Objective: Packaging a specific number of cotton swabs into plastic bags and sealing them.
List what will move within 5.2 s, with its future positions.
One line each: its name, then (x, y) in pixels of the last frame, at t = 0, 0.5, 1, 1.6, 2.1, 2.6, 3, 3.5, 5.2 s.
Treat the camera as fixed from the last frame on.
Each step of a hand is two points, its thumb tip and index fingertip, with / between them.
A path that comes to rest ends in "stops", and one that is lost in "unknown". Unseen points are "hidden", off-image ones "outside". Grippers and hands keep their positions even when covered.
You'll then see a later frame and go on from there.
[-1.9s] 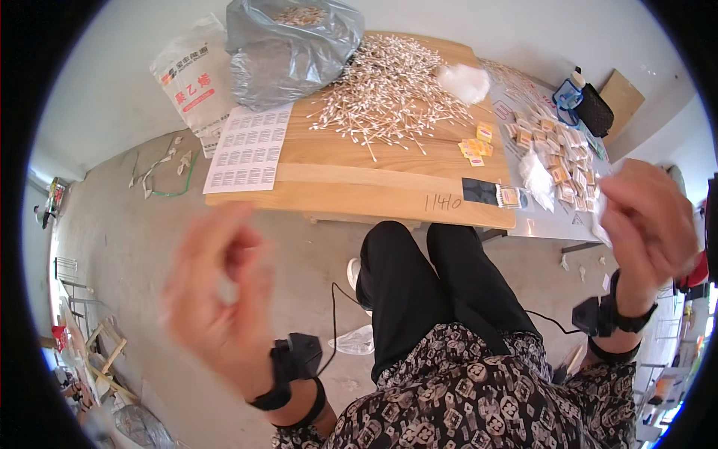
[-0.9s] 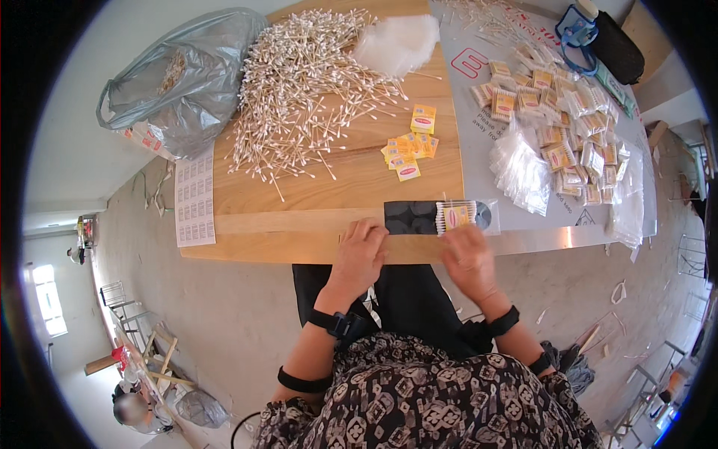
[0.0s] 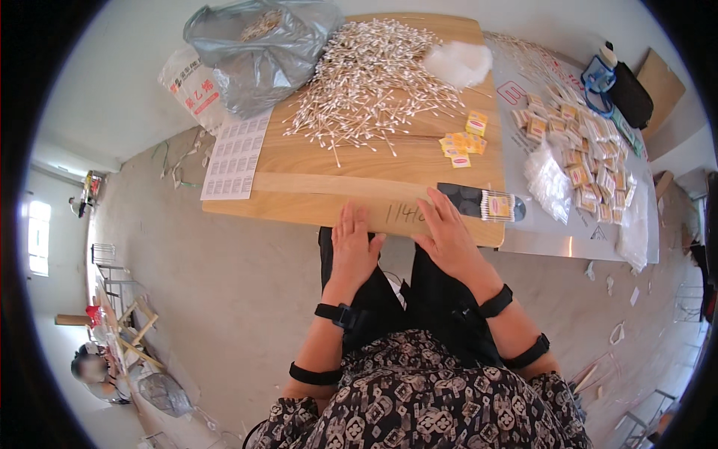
bunch of cotton swabs: hidden hidden (371, 171) (385, 174) (397, 177) (396, 180) (402, 184) (399, 187) (408, 179)
left hand: (380, 238)/(363, 207) (374, 179)/(359, 143) (363, 200)/(364, 172) (399, 202)/(399, 168) (393, 187)/(394, 164) (387, 201)/(383, 187) (396, 193)/(397, 178) (388, 202)/(380, 174) (397, 199)/(396, 172)
right hand: (417, 236)/(423, 201) (379, 159)/(384, 142) (390, 168)/(392, 166) (395, 150)/(400, 148) (411, 173)/(415, 171) (528, 290)/(530, 292) (517, 280)/(526, 280) (416, 190)/(418, 175) (429, 169)/(431, 170)

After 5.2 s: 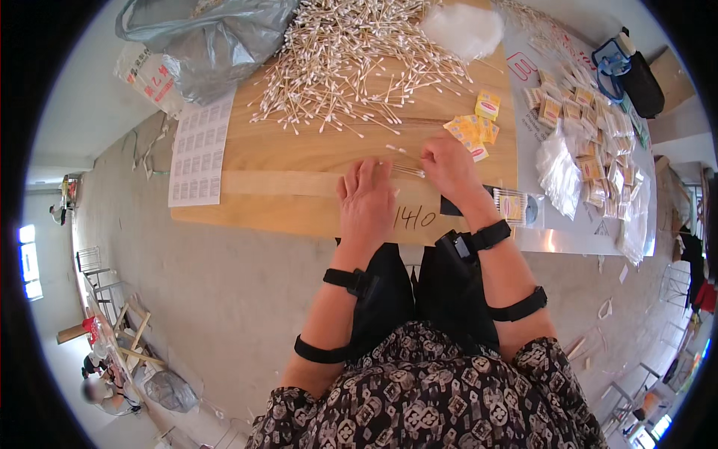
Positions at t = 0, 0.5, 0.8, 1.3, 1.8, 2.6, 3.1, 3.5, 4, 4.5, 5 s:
bunch of cotton swabs: (404, 171) (404, 183) (404, 184) (404, 186) (406, 188) (410, 193) (412, 193) (414, 194) (415, 193) (408, 189) (408, 189)
left hand: (391, 194)/(389, 163) (395, 196)/(382, 161) (397, 203)/(388, 168) (396, 207)/(396, 177) (397, 205)/(396, 171) (408, 210)/(397, 172) (410, 216)/(406, 172) (416, 214)/(404, 172) (417, 213)/(404, 170) (379, 167)/(392, 144) (390, 154)/(395, 150)
right hand: (427, 156)/(430, 158) (413, 161)/(417, 161) (415, 168)/(418, 167) (412, 166)/(416, 167) (413, 170)/(412, 172) (424, 176)/(427, 174) (392, 120)/(402, 116) (421, 135)/(422, 137) (438, 162)/(439, 164) (432, 175)/(435, 171) (429, 177)/(429, 174)

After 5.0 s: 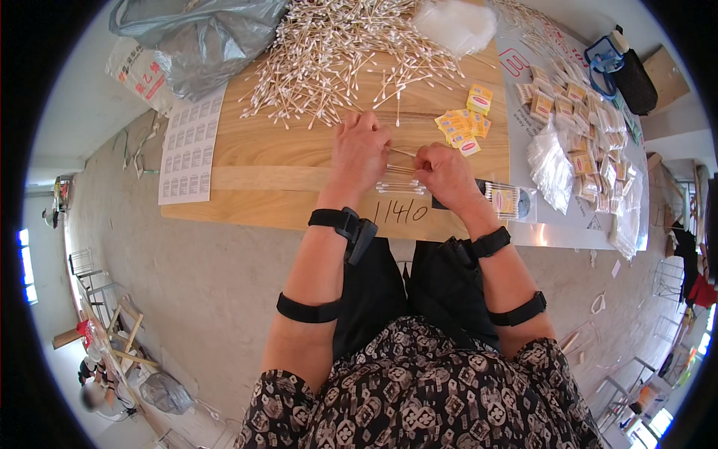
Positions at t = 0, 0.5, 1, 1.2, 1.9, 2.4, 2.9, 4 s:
left hand: (381, 149)/(386, 144) (371, 151)/(374, 145) (341, 148)/(346, 143) (348, 145)/(351, 141) (406, 209)/(400, 170) (416, 214)/(403, 168) (414, 217)/(404, 167) (417, 206)/(397, 163)
right hand: (420, 171)/(421, 168) (417, 160)/(418, 159) (420, 160)/(420, 161) (418, 161)/(418, 162) (436, 167)/(433, 151) (406, 115)/(402, 100) (392, 130)/(395, 131) (421, 159)/(421, 157)

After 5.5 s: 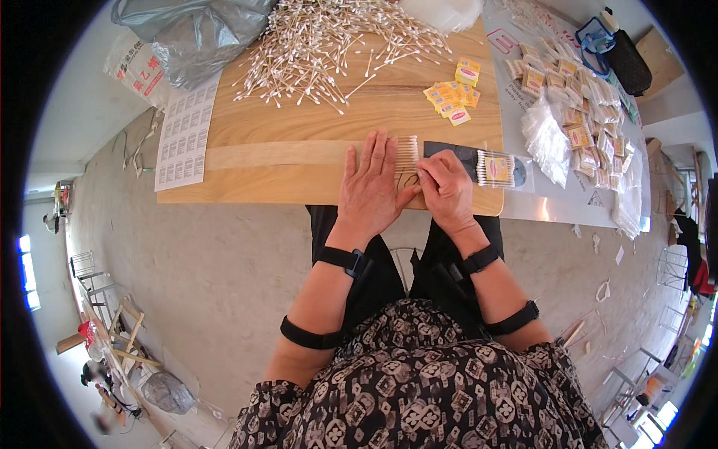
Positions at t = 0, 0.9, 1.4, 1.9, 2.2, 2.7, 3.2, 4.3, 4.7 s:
bunch of cotton swabs: (401, 155) (401, 156) (401, 156) (401, 157) (401, 158) (399, 163) (401, 164) (466, 163) (473, 166)
left hand: (415, 187)/(391, 138) (416, 188)/(390, 139) (414, 186)/(390, 139) (414, 186)/(390, 138) (414, 187)/(390, 141) (409, 185)/(390, 142) (405, 194)/(390, 149) (468, 174)/(450, 135) (466, 149)/(456, 125)
right hand: (421, 171)/(421, 166) (420, 167)/(419, 160) (418, 164)/(417, 155) (418, 161)/(417, 152) (414, 165)/(418, 145) (404, 184)/(408, 147) (405, 197)/(411, 148) (526, 167)/(523, 159) (506, 154)/(495, 152)

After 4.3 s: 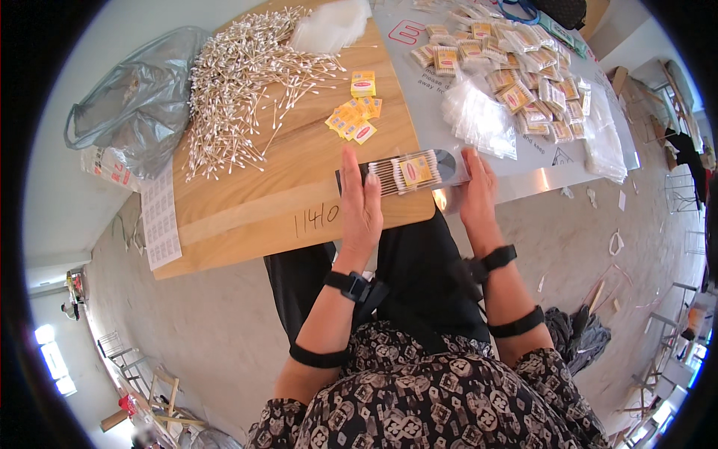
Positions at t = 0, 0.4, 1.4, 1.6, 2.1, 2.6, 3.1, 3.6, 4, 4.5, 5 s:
bunch of cotton swabs: hidden hidden (250, 138) (289, 143) (304, 164) (320, 182) (309, 199) (319, 203) (333, 207) stops
left hand: (385, 188)/(360, 156) (372, 165)/(366, 143) (259, 150)/(248, 134) (286, 165)/(278, 144) (298, 176)/(295, 147) (298, 198)/(299, 172) (291, 210)/(288, 183) (303, 211)/(301, 205) (317, 214)/(315, 199) (317, 213)/(314, 193) (309, 189)/(298, 174)
right hand: (459, 154)/(458, 146) (435, 148)/(425, 150) (369, 193)/(363, 177) (331, 189)/(330, 173) (319, 178)/(326, 171) (342, 191)/(344, 186) (314, 202)/(314, 192) (335, 204)/(337, 202) (338, 185)/(339, 178) (327, 189)/(328, 185) (330, 138)/(334, 137)

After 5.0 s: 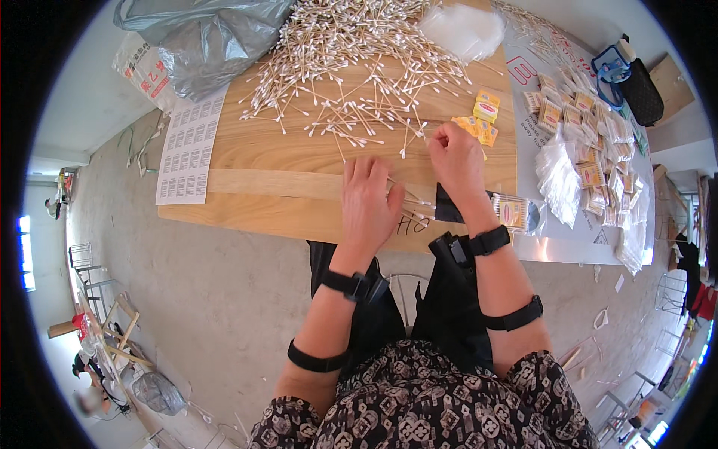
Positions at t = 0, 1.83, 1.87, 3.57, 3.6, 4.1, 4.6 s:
left hand: (397, 186)/(392, 166) (397, 197)/(396, 184) (397, 197)/(395, 184) (369, 142)/(374, 131) (363, 142)/(367, 128) (428, 217)/(407, 165) (406, 194)/(384, 157)
right hand: (432, 141)/(436, 142) (412, 172)/(416, 174) (409, 167)/(413, 170) (427, 165)/(429, 167) (427, 166)/(429, 167) (445, 172)/(445, 173) (452, 201)/(454, 175)

